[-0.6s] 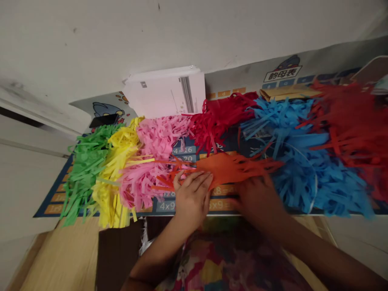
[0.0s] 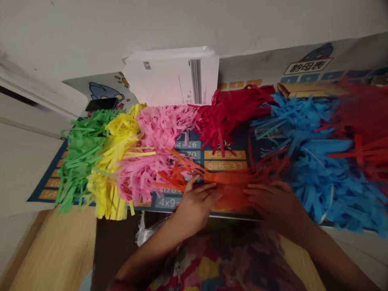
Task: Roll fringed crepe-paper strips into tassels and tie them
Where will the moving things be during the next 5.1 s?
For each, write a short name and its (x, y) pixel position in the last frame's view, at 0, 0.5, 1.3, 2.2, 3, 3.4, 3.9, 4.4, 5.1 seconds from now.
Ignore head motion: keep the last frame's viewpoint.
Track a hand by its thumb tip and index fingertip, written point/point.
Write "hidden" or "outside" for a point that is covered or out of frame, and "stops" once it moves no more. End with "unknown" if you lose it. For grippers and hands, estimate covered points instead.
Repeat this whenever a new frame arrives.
orange fringed crepe-paper strip: (230, 190) (227, 183) (234, 180) (228, 176) (229, 176) (229, 176) (230, 178) stops
left hand: (214, 201)/(226, 195) (212, 181)/(211, 183) (218, 183)/(221, 181) (212, 180)/(211, 183) (212, 176)/(214, 174) (223, 181)/(218, 179) (214, 182)/(214, 183) (213, 175)/(208, 179) (224, 181)/(222, 177)
right hand: (252, 196)/(242, 195) (242, 176)/(245, 181) (246, 176)/(250, 172) (246, 174)/(249, 178) (246, 173)/(244, 173) (238, 173)/(239, 178) (247, 178)/(247, 182) (245, 173)/(250, 179) (233, 175)/(236, 179)

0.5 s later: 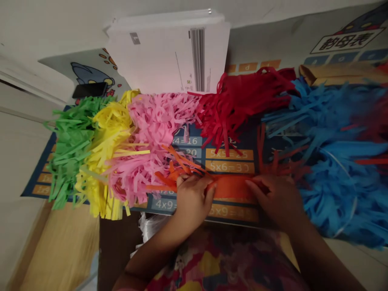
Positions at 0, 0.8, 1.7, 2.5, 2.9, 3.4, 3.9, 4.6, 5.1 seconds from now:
orange fringed crepe-paper strip: (230, 187) (239, 184) (232, 179) (233, 179) (234, 179) (234, 182) (232, 182) stops
left hand: (213, 184)/(213, 185) (221, 187)/(224, 184) (214, 183)/(212, 186) (214, 179)/(216, 176) (227, 186)/(221, 181) (216, 186)/(216, 186) (215, 177)/(210, 181) (227, 185)/(225, 180) (220, 185)/(222, 182)
right hand: (248, 179)/(251, 184) (253, 180)/(257, 176) (253, 177)/(255, 181) (253, 177)/(250, 176) (245, 178)/(245, 181) (255, 183)/(253, 186) (251, 176)/(256, 182) (238, 178)/(241, 183) (245, 184)/(240, 185)

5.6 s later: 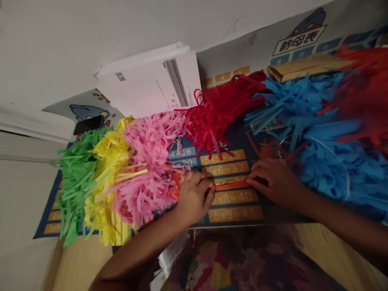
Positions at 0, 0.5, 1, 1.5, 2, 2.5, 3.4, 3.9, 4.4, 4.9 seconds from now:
orange fringed crepe-paper strip: (230, 185) (230, 186) (250, 223) (253, 274) (250, 230) (226, 221) (245, 241) (244, 221) (243, 220) (240, 225)
left hand: (213, 185)/(212, 187) (224, 192)/(228, 188) (231, 214)/(238, 213) (253, 238)/(260, 235) (245, 203)/(253, 205) (219, 186)/(218, 189) (254, 205)/(246, 201) (236, 172)/(231, 179) (249, 177)/(242, 181) (248, 180)/(240, 184)
right hand: (247, 177)/(250, 180) (239, 186)/(238, 187) (241, 212)/(244, 219) (253, 233)/(252, 216) (252, 204)/(253, 211) (268, 131)/(265, 133) (267, 191)/(260, 189) (261, 166)/(257, 165) (274, 126)/(269, 125) (272, 119)/(268, 118)

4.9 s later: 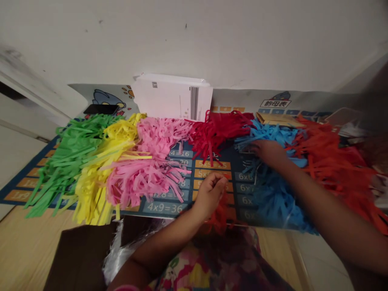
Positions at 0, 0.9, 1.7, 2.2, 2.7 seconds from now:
orange fringed crepe-paper strip: (218, 212) (223, 204) (223, 209) (226, 210) (227, 209)
left hand: (230, 176)/(224, 183) (233, 194)/(236, 196) (237, 201)/(237, 200) (240, 211)/(240, 205) (235, 204)/(238, 202)
right hand: (254, 147)/(251, 146) (236, 196)/(237, 188) (239, 198)/(236, 198) (243, 206)/(241, 212) (243, 201)/(241, 205)

